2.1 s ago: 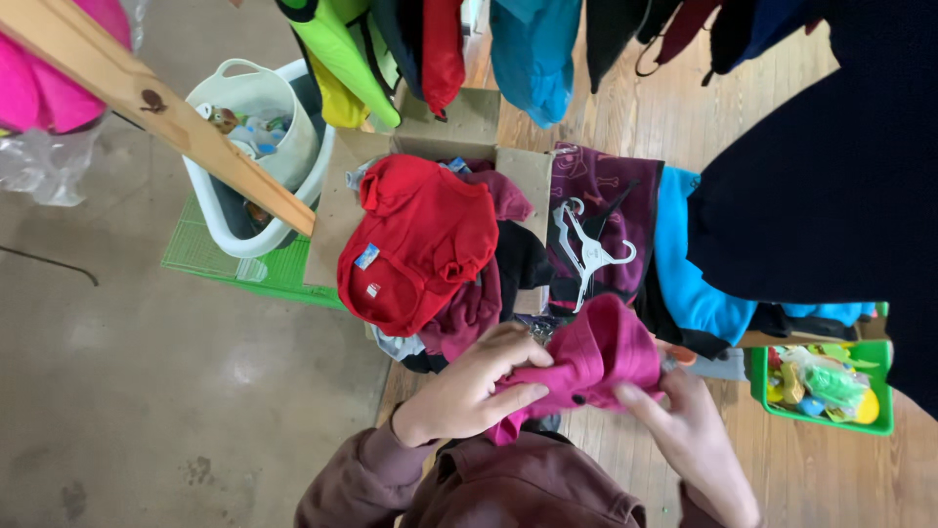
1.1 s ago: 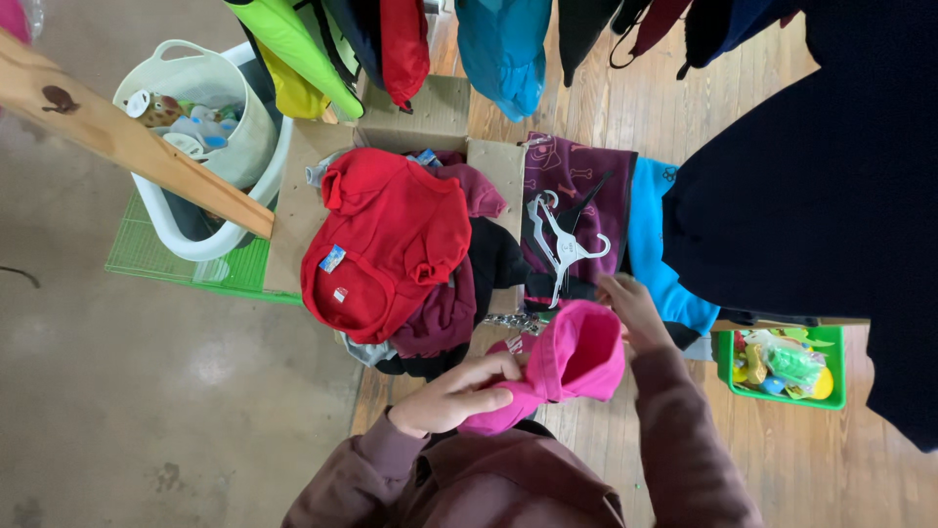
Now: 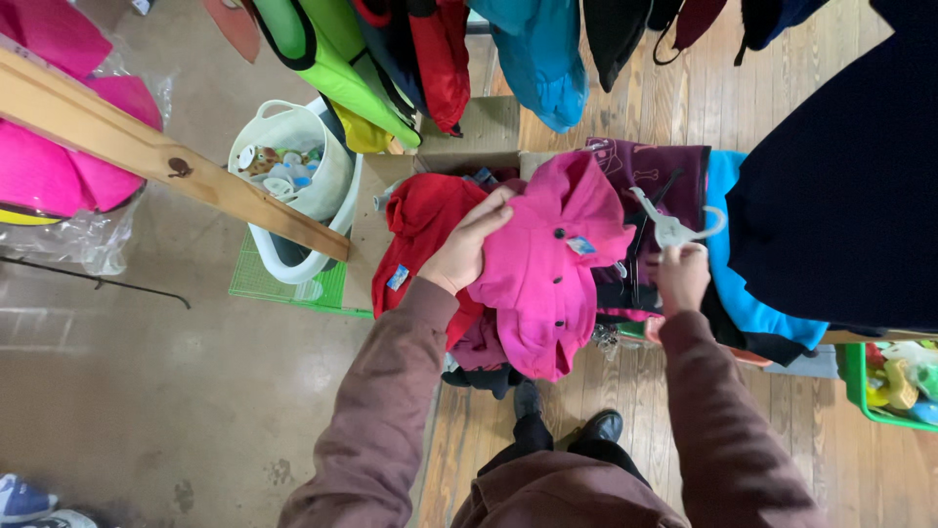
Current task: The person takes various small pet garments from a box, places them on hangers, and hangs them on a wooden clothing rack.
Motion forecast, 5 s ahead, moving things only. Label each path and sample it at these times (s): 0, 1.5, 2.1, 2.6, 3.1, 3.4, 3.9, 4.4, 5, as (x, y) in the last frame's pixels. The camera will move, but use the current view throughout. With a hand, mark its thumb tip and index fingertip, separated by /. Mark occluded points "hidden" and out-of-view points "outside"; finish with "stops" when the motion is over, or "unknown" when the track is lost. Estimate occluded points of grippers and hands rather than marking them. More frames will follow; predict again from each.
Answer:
pink buttoned pet shirt: (545, 264) (573, 313) (568, 277) (579, 282) (587, 298) (585, 291) (566, 296) (561, 295) (570, 296)
white plastic hanger with size label: (671, 230) (706, 308) (663, 250) (663, 251) (661, 272) (689, 255) (655, 265) (591, 251) (579, 232)
left hand: (520, 213)/(527, 215) (582, 270)/(578, 270) (592, 194)/(592, 183) (569, 225)/(574, 216) (617, 227)/(626, 222) (602, 221)/(607, 214) (600, 257)/(599, 241) (550, 242)/(556, 222) (538, 239)/(547, 205)
right hand: (668, 247)/(675, 249) (681, 289)/(716, 321) (602, 251)/(614, 239) (614, 251)/(622, 247) (624, 266)/(625, 266) (629, 252)/(624, 241) (625, 282)/(619, 283) (666, 295)/(659, 283) (662, 312)/(663, 298)

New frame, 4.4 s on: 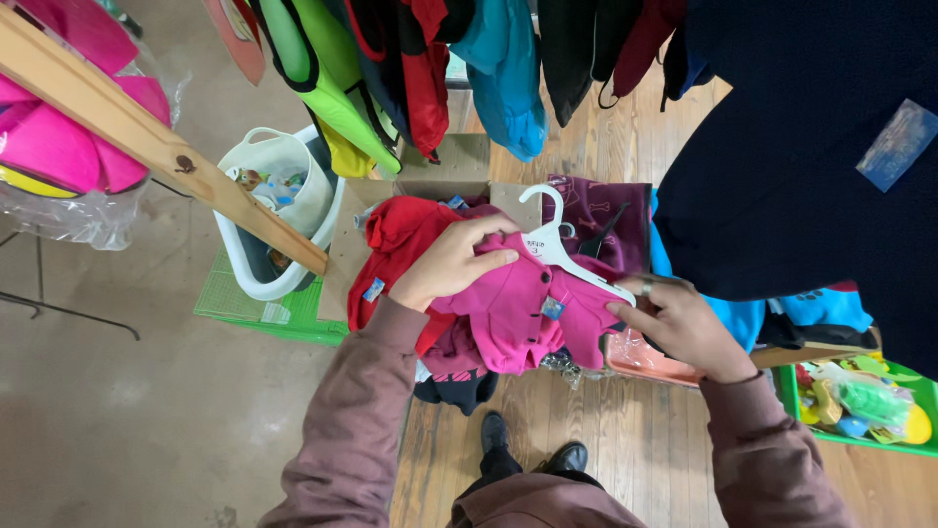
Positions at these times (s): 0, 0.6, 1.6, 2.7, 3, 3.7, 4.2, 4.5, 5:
pink buttoned pet shirt: (525, 305) (532, 303) (541, 317) (537, 313) (547, 306) (550, 296) (546, 305) (546, 301) (551, 296)
white plastic hanger with size label: (547, 243) (534, 231) (528, 243) (527, 265) (518, 267) (540, 269) (527, 276) (521, 257) (527, 255)
left hand: (515, 256)/(521, 239) (505, 253)/(513, 224) (500, 265)/(507, 251) (510, 276)/(502, 272) (511, 278)/(488, 278) (540, 276)/(527, 284) (522, 289)/(507, 293) (529, 286)/(503, 295) (544, 271)/(534, 268)
right hand: (615, 307)/(608, 296) (611, 318)/(611, 305) (639, 306)/(643, 303) (657, 302)/(637, 294) (667, 289)/(649, 278) (631, 280)/(634, 249) (641, 284)/(642, 257) (630, 263)/(624, 236) (632, 248)/(624, 228)

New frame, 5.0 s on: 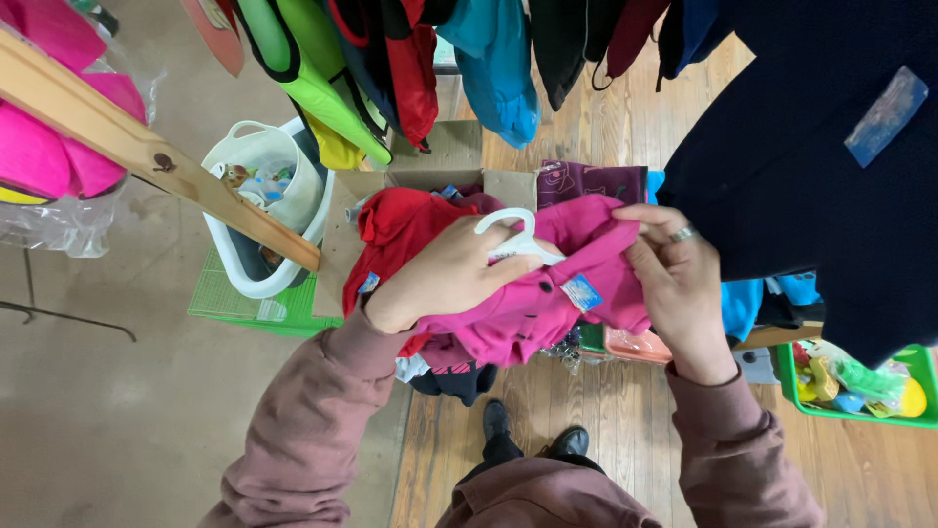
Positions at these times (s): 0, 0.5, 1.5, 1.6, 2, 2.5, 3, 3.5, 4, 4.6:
pink buttoned pet shirt: (545, 286) (548, 285) (572, 258) (574, 253) (563, 258) (580, 263) (571, 251) (595, 234) (713, 190) (733, 166)
white plastic hanger with size label: (519, 245) (518, 260) (507, 242) (509, 226) (522, 217) (578, 188) (595, 173) (631, 142) (832, 61) outside
left hand: (537, 261)/(527, 257) (543, 280)/(530, 275) (523, 258)/(542, 256) (525, 244)/(515, 247) (546, 240)/(530, 244) (556, 224)/(576, 164) (548, 182)/(569, 170) (534, 146)/(548, 124) (546, 127)/(571, 116) (630, 134)/(666, 126)
right hand: (627, 233)/(618, 213) (636, 229)/(627, 210) (668, 208)/(661, 206) (647, 223)/(637, 215) (612, 229)/(602, 234) (625, 217)/(653, 243) (635, 211)/(619, 176) (634, 195)/(638, 190) (817, 185)/outside (819, 68)/outside

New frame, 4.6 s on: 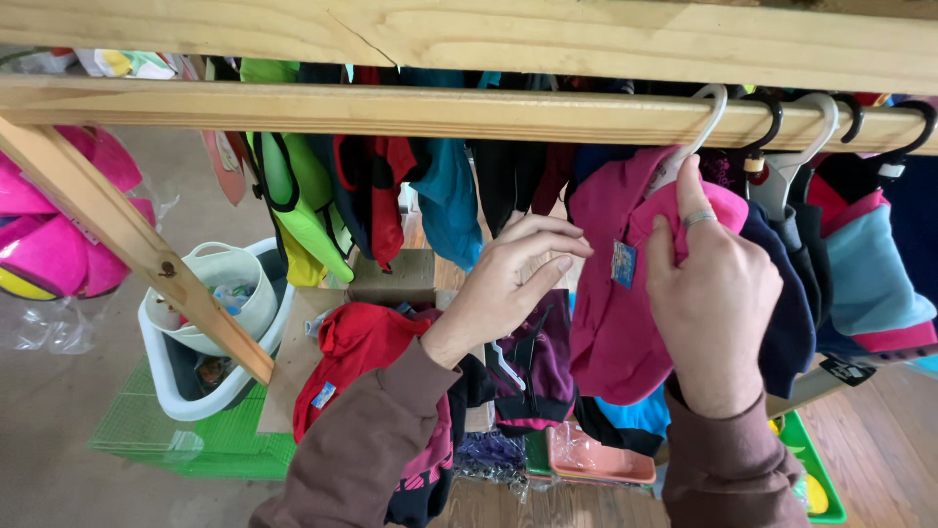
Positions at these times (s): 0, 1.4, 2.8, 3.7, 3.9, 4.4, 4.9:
pink buttoned pet shirt: (633, 279) (557, 307) stops
white plastic hanger with size label: (680, 158) (697, 194) (697, 194) hidden hidden hidden hidden
red pet sweater: (352, 352) (420, 407) (525, 446) (494, 423) (489, 428) (488, 421) (467, 381)
left hand: (569, 256)/(590, 253) (480, 440)/(481, 430) (475, 426)/(482, 408) (473, 393)/(489, 392) (474, 391)/(490, 394) (474, 377)/(480, 378) (443, 314)/(444, 315)
right hand: (668, 224)/(689, 163) (486, 394)/(467, 394) (568, 428)/(555, 432) (495, 397)/(510, 376) (505, 389)/(510, 380) (535, 377)/(536, 371) (531, 403)/(551, 425)

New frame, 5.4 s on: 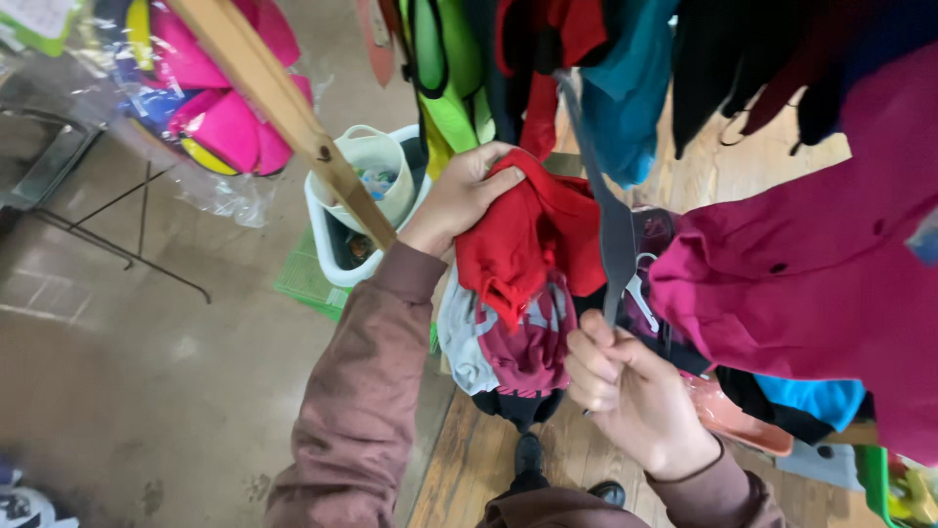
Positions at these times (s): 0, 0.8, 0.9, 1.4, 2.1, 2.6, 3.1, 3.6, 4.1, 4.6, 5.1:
red pet sweater: (528, 235) (534, 275) (543, 265) (592, 257) (502, 244) (532, 261) (563, 242) (544, 269) (532, 282) (518, 312) (539, 324)
black plastic hanger: (616, 235) (638, 186) (627, 180) (683, 158) (740, 221) (693, 228) (670, 266) (686, 281) (679, 289) (656, 320) (678, 318)
left hand: (521, 168)/(529, 161) (481, 234)/(497, 208) (493, 218)/(504, 192) (514, 188)/(532, 176) (502, 171)/(511, 164) (533, 182)/(542, 181) (541, 188)/(541, 189) (530, 189)/(535, 192) (549, 212)/(553, 213) (516, 264)/(556, 285) (514, 286)/(562, 290)
right hand: (596, 353)/(612, 349) (624, 255)/(629, 284) (633, 249)/(665, 287) (685, 226)/(684, 262) (782, 281)/(752, 275) (728, 281)/(735, 320) (674, 293)/(671, 265) (656, 290)/(645, 291) (653, 298)/(654, 331) (630, 323)/(637, 361) (650, 325)/(671, 354)

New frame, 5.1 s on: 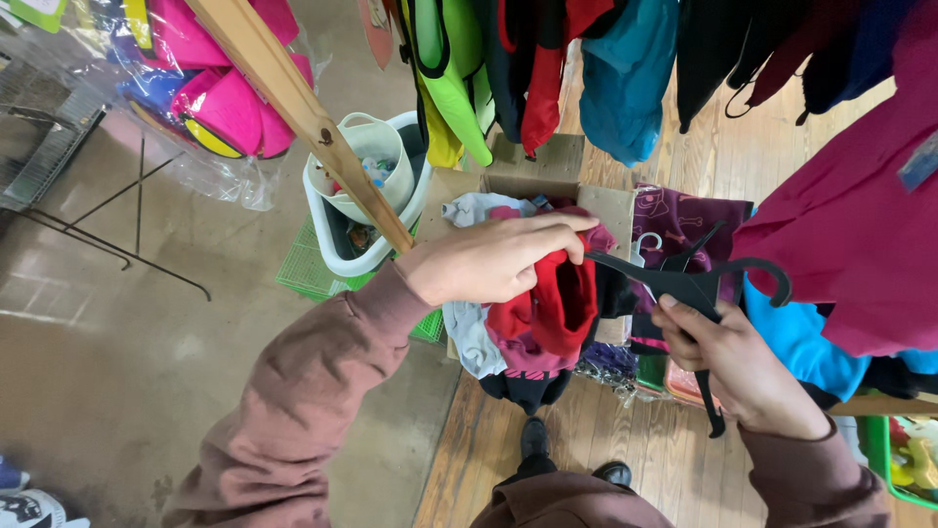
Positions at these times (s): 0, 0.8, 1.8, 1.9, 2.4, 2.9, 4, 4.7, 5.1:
red pet sweater: (551, 301) (549, 309) (575, 388) (580, 393) (579, 379) (580, 366) (606, 367) (622, 358) (636, 363)
black plastic hanger: (689, 290) (688, 324) (704, 355) (673, 349) (641, 326) (618, 323) (596, 319) (606, 288) (600, 305)
left hand: (524, 263)/(573, 265) (554, 273)/(540, 257) (586, 404)/(589, 386) (604, 375)/(604, 362) (601, 329)/(607, 303) (573, 309)/(594, 294) (589, 324)/(600, 314) (595, 304)/(613, 288) (596, 319)/(562, 327)
right hand: (662, 298)/(683, 327) (663, 335)/(696, 376) (703, 388)/(659, 358) (640, 375)/(612, 379) (620, 320)/(654, 386) (641, 410)/(644, 411) (696, 424)/(703, 407) (739, 421)/(748, 408) (766, 407)/(780, 398)

